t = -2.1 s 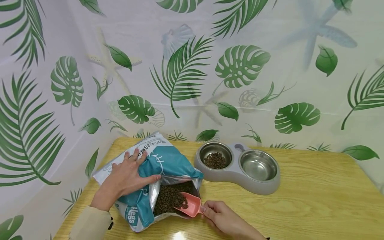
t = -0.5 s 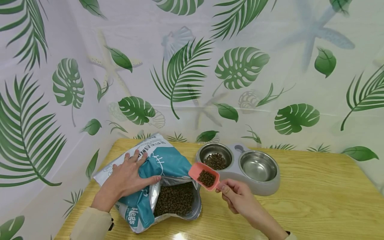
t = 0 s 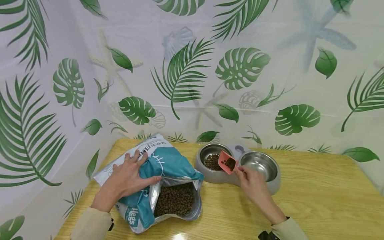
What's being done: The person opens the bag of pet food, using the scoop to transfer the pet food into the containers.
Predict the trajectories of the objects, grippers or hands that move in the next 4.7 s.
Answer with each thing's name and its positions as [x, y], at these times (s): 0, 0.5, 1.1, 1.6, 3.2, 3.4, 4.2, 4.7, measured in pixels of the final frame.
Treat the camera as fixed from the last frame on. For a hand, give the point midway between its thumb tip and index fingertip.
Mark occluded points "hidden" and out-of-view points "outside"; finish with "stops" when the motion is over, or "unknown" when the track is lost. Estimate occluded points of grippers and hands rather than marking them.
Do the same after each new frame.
pink plastic scoop: [228, 163] [228, 157] [221, 157] [228, 152] [190, 205] [190, 206] [188, 203] [185, 198]
right hand: [237, 167] [236, 163] [228, 163] [234, 161] [205, 204] [205, 204] [206, 204] [205, 201]

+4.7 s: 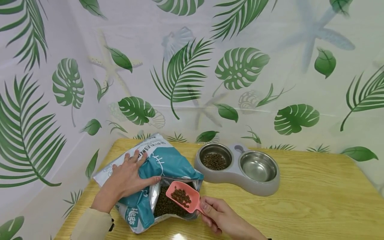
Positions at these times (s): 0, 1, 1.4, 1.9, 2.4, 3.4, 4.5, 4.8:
pink plastic scoop: [185, 198] [223, 161] [227, 156] [224, 156] [229, 153] [204, 194] [182, 205] [186, 203]
right hand: [205, 201] [231, 165] [235, 160] [231, 161] [237, 160] [225, 193] [199, 205] [202, 204]

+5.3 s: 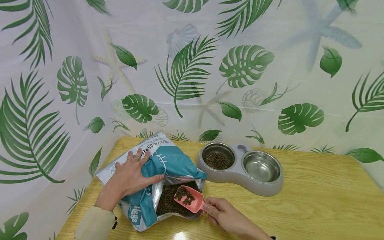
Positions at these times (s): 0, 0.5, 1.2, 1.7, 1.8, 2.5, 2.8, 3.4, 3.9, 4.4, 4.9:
pink plastic scoop: [191, 200] [190, 196] [203, 180] [226, 155] [228, 155] [230, 154] [231, 152] [232, 149] [227, 156] [206, 195] [198, 202]
right hand: [208, 202] [209, 200] [221, 188] [235, 162] [237, 161] [237, 159] [236, 158] [241, 157] [237, 165] [227, 194] [215, 203]

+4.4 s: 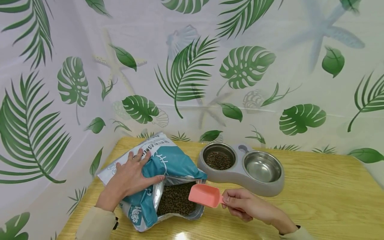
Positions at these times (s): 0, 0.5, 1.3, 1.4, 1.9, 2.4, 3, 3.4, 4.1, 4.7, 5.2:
pink plastic scoop: [206, 196] [199, 203] [191, 203] [191, 203] [194, 206] [193, 203] [190, 194] [196, 190] [214, 168] [227, 156] [229, 155]
right hand: [227, 196] [215, 205] [206, 205] [206, 205] [208, 209] [210, 207] [209, 200] [213, 198] [226, 176] [235, 160] [237, 161]

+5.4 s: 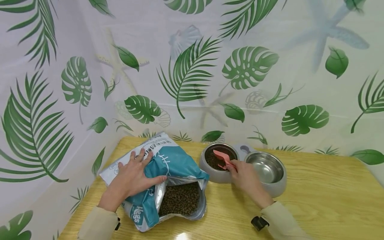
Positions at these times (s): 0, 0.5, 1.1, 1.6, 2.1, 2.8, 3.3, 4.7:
pink plastic scoop: [224, 159] [231, 152] [218, 174] [207, 196] [202, 205] [196, 204] [195, 205] [216, 167]
right hand: [232, 163] [239, 161] [235, 179] [228, 196] [219, 204] [211, 204] [212, 206] [229, 174]

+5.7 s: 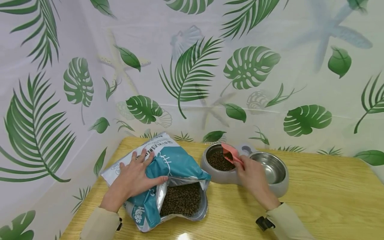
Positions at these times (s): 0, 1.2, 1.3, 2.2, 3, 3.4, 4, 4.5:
pink plastic scoop: [231, 154] [206, 201] [204, 206] [198, 208] [198, 208] [197, 207] [192, 201] [207, 187]
right hand: [239, 161] [227, 199] [225, 204] [214, 206] [213, 209] [213, 209] [213, 207] [225, 193]

